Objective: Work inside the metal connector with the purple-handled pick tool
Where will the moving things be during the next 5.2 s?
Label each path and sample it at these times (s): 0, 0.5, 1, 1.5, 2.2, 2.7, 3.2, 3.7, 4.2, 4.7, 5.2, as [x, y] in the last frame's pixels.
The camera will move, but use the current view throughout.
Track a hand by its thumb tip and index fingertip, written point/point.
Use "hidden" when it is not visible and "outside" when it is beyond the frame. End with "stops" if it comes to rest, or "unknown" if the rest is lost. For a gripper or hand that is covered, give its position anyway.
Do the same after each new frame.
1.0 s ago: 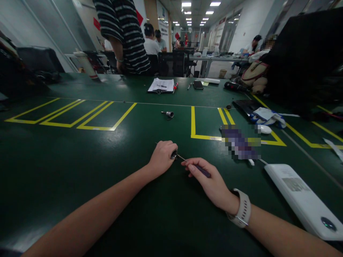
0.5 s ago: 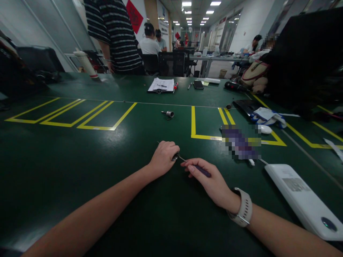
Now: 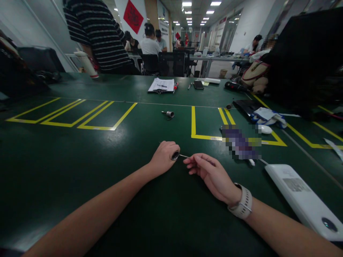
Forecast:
cylindrical metal connector: [175, 156] [176, 156] [174, 151] [169, 141] [159, 134] [175, 156] [176, 162] [180, 167] [184, 175] [184, 178] [184, 178]
purple-handled pick tool: [189, 158] [189, 156] [190, 155] [197, 157] [194, 212] [210, 180] [211, 199] [214, 221] [209, 215] [209, 219] [211, 217]
left hand: [176, 154]/[177, 156] [177, 153]/[176, 156] [174, 149]/[175, 151] [174, 142]/[170, 139] [171, 137]/[163, 130] [178, 159]/[177, 147] [178, 166]/[179, 153] [182, 173]/[183, 159] [187, 181]/[189, 171] [185, 179]/[190, 174] [186, 180]/[190, 174]
right hand: [196, 157]/[189, 159] [196, 155]/[190, 157] [199, 154]/[195, 156] [191, 158]/[188, 152] [193, 217]/[177, 217] [204, 175]/[202, 184] [199, 198]/[198, 204] [202, 213]/[197, 209] [200, 213]/[194, 204] [200, 216]/[193, 209] [201, 213]/[194, 205]

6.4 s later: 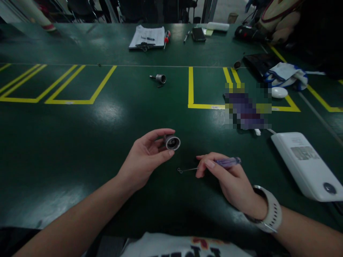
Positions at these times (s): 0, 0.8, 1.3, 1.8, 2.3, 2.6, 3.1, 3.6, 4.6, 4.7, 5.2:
cylindrical metal connector: [172, 143] [171, 138] [172, 141] [179, 151] [177, 155] [178, 155] [177, 153] [173, 143] [182, 156] [182, 158] [180, 160]
purple-handled pick tool: [214, 164] [214, 173] [211, 193] [213, 194] [210, 196] [209, 197] [212, 196] [211, 170] [217, 205] [215, 205] [214, 208]
left hand: [177, 152]/[174, 132] [172, 141]/[170, 128] [174, 143]/[173, 131] [183, 157]/[183, 142] [180, 157]/[185, 147] [181, 156]/[188, 145] [180, 154]/[184, 142] [176, 148]/[172, 133] [183, 161]/[187, 148] [182, 162]/[189, 150] [178, 159]/[188, 155]
right hand: [206, 163]/[201, 174] [202, 171]/[198, 182] [200, 191]/[196, 196] [201, 191]/[192, 183] [198, 192]/[189, 184] [197, 192]/[188, 185] [201, 192]/[191, 185] [200, 169]/[194, 178] [201, 196]/[194, 192] [199, 195]/[192, 192] [196, 197]/[190, 193]

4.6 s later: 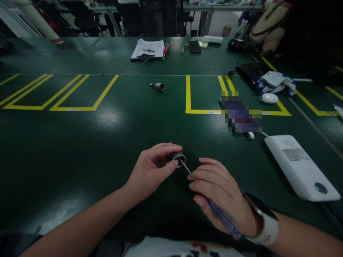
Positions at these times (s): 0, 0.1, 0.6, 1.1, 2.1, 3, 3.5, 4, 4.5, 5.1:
cylindrical metal connector: [179, 158] [180, 160] [177, 163] [168, 146] [164, 120] [169, 128] stops
purple-handled pick tool: [211, 203] [210, 203] [209, 207] [207, 194] [180, 125] [187, 130] [189, 135] stops
left hand: [180, 163]/[184, 150] [179, 164]/[185, 152] [175, 161]/[184, 157] [170, 154]/[176, 138] [175, 122]/[169, 122] [179, 127]/[172, 130] stops
right hand: [196, 195]/[190, 192] [195, 195]/[188, 192] [192, 197]/[186, 193] [196, 195]/[187, 186] [189, 127]/[183, 128] [192, 127]/[189, 135] [189, 132]/[185, 139] [193, 128]/[190, 134] stops

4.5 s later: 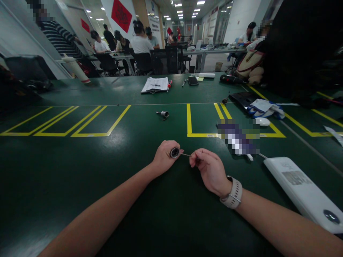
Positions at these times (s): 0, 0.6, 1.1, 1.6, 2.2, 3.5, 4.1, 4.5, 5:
cylindrical metal connector: [175, 152] [175, 152] [175, 151] [174, 152] [174, 151] [176, 154] [178, 157] [177, 158] [176, 159]
left hand: [182, 151]/[177, 154] [182, 151]/[177, 154] [181, 149]/[177, 153] [183, 151]/[177, 154] [183, 150]/[176, 155] [183, 152]/[178, 156] [183, 156]/[180, 158] [185, 159]/[181, 160] [178, 161]/[178, 162]

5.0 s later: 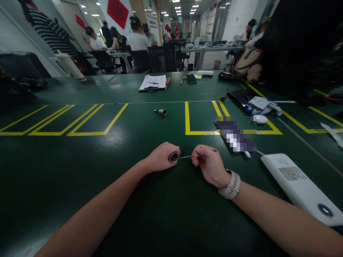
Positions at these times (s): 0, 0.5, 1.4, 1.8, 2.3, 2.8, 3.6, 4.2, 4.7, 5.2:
cylindrical metal connector: [174, 157] [173, 157] [173, 157] [172, 156] [173, 158] [173, 156] [171, 148] [174, 151] stops
purple-handled pick tool: [196, 156] [195, 155] [196, 158] [196, 159] [196, 158] [195, 156] [189, 154] stops
left hand: [176, 159]/[176, 160] [174, 161]/[175, 161] [175, 160]/[174, 161] [174, 160]/[174, 161] [174, 161]/[174, 163] [174, 160]/[174, 161] [178, 148]/[173, 151] [176, 149]/[175, 151] stops
right hand: [195, 150]/[196, 157] [195, 149]/[195, 157] [197, 151]/[198, 159] [196, 151]/[199, 160] [195, 151]/[197, 160] [195, 151]/[195, 161] [191, 149]/[188, 155] [190, 153]/[187, 160] [192, 151]/[189, 158] [193, 150]/[192, 156]

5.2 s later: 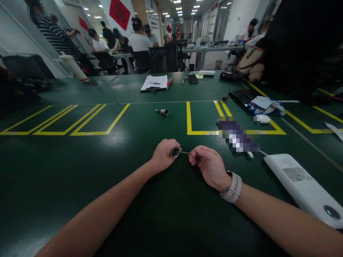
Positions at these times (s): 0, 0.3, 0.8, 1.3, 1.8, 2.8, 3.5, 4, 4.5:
right hand: [195, 150]/[194, 155] [194, 152]/[191, 160] [196, 150]/[195, 156] [195, 150]/[194, 156] [192, 154]/[192, 165] [195, 151]/[196, 159] [196, 151]/[196, 158] [194, 151]/[194, 160] [197, 148]/[197, 157]

